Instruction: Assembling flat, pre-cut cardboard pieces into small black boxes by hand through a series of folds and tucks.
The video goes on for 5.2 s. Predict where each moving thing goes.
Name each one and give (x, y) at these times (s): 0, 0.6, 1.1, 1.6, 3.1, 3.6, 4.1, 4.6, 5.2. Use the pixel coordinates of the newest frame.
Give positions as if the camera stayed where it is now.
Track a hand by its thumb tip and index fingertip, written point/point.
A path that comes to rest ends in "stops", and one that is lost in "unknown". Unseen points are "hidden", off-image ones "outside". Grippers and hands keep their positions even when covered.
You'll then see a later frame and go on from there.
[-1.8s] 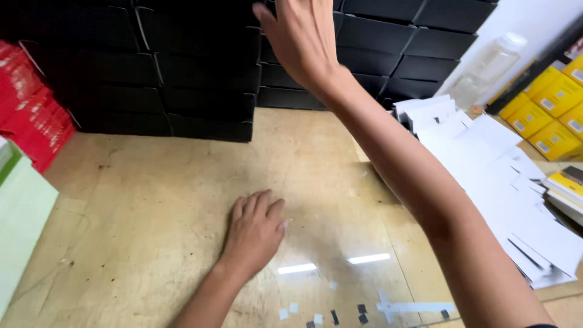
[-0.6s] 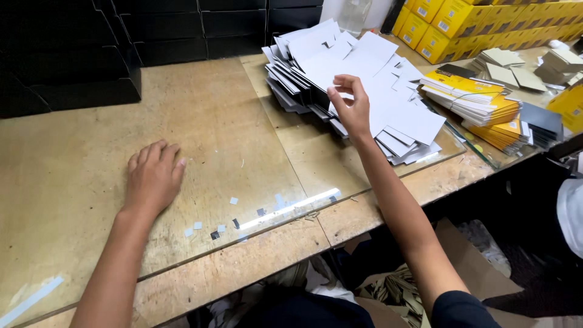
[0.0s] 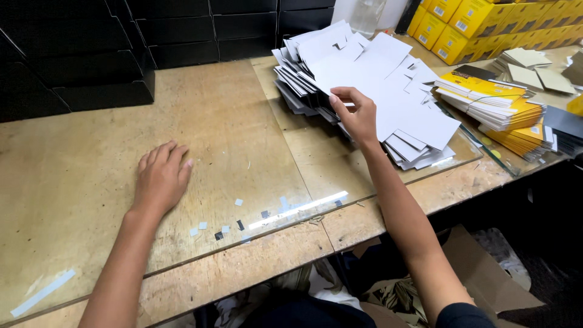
black-and-white die-cut cardboard box blank: (378, 87) (382, 90) (382, 89) (382, 87) (385, 79) (382, 80) (378, 74) (378, 78) (380, 80)
right hand: (331, 95)/(333, 89) (333, 93)/(337, 85) (336, 100)/(334, 93) (338, 98)/(333, 98) (341, 83)/(326, 79) (320, 93)/(312, 86) (317, 107)/(312, 90) (320, 91)/(320, 85) (321, 91)/(322, 86)

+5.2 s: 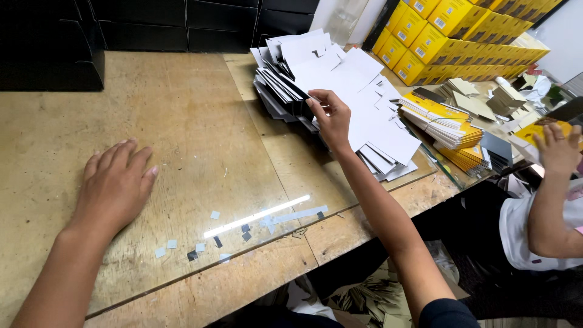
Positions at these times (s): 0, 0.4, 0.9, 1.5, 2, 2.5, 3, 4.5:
black-and-white die-cut cardboard box blank: (353, 93) (352, 94) (349, 94) (348, 96) (360, 65) (330, 87) (235, 229) (264, 224)
black-and-white die-cut cardboard box blank: hidden hidden hidden hidden hidden hidden (257, 318) (259, 304)
left hand: (153, 171)/(148, 148) (153, 172)/(147, 149) (152, 171)/(147, 149) (155, 171)/(150, 150) (155, 169)/(149, 147) (166, 173)/(161, 153) outside/(186, 324) (159, 305)/(155, 310)
right hand: (309, 100)/(309, 94) (310, 101)/(311, 96) (309, 102)/(311, 95) (309, 107)/(311, 100) (383, 20)/(387, 21) (397, 102)/(397, 107) (302, 261)/(294, 260) (358, 227)/(349, 222)

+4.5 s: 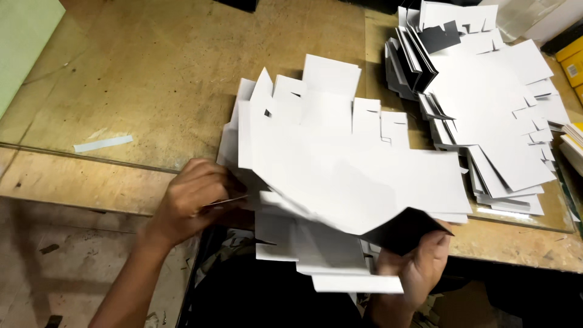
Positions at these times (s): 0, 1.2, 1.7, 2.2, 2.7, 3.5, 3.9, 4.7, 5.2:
black-and-white die-cut cardboard box blank: (342, 178) hidden hidden (549, 164) (483, 203) (568, 158) (507, 99) stops
black-and-white die-cut cardboard box blank: (305, 241) (329, 172) (331, 170) (322, 170) (319, 164) (328, 166) (328, 164) (329, 165) (293, 168)
left hand: (233, 195)/(228, 198) (305, 161)/(307, 117) (283, 175)/(290, 158) (233, 184)/(235, 170) (235, 181)/(236, 171) (230, 178)/(236, 173) (230, 176)/(237, 172) (239, 186)/(189, 140) (210, 186)/(195, 154)

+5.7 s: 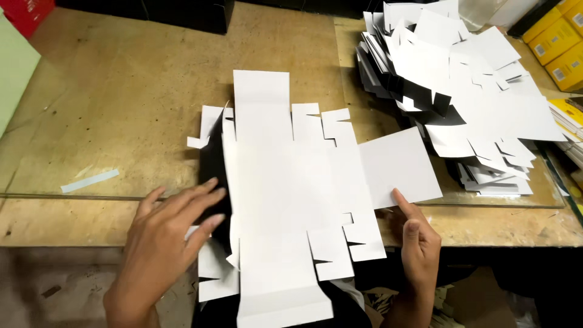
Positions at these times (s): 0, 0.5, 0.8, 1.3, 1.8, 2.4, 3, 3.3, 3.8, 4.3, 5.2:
black-and-white die-cut cardboard box blank: (278, 187) (292, 183) (292, 178) (299, 176) (299, 178) (300, 176) (290, 175) (295, 181) (286, 201) (285, 202) (285, 227)
left hand: (227, 226)/(233, 196) (235, 211)/(245, 185) (251, 192)/(247, 155) (257, 191)/(252, 156) (255, 190)/(251, 156) (257, 189)/(253, 155) (257, 185)/(244, 145) (244, 187)/(251, 156) (242, 180)/(254, 168) (237, 175)/(234, 124) (240, 190)/(234, 150)
right hand: (411, 220)/(398, 193) (404, 216)/(385, 215) (424, 206)/(451, 172) (387, 172)/(382, 160) (416, 167)/(409, 173) (366, 175)/(367, 145) (326, 169)/(346, 127) (344, 157)/(365, 119) (338, 181)/(350, 129) (331, 177)/(347, 136) (344, 203)/(351, 169)

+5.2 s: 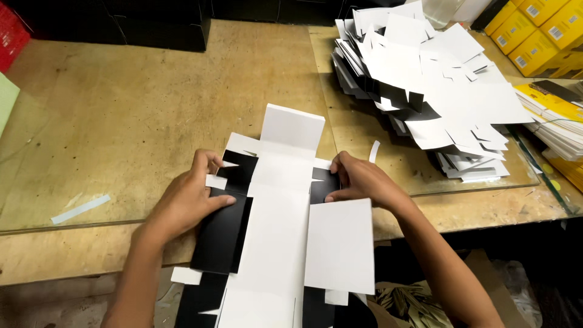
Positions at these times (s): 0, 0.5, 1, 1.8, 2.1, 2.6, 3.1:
black-and-white die-cut cardboard box blank: (276, 237) (281, 247) (278, 237) (291, 240) (288, 245) (288, 248) (289, 251)
left hand: (228, 206)/(219, 167) (239, 226)/(232, 195) (219, 231)/(199, 207) (227, 250)/(207, 232) (235, 256)/(221, 240) (240, 259)/(231, 246) (239, 253)/(225, 234)
right hand: (331, 207)/(335, 174) (331, 215)/(342, 188) (355, 267)/(364, 166) (358, 234)/(378, 191) (330, 235)/(352, 172) (332, 231)/(355, 152) (334, 230)/(361, 188)

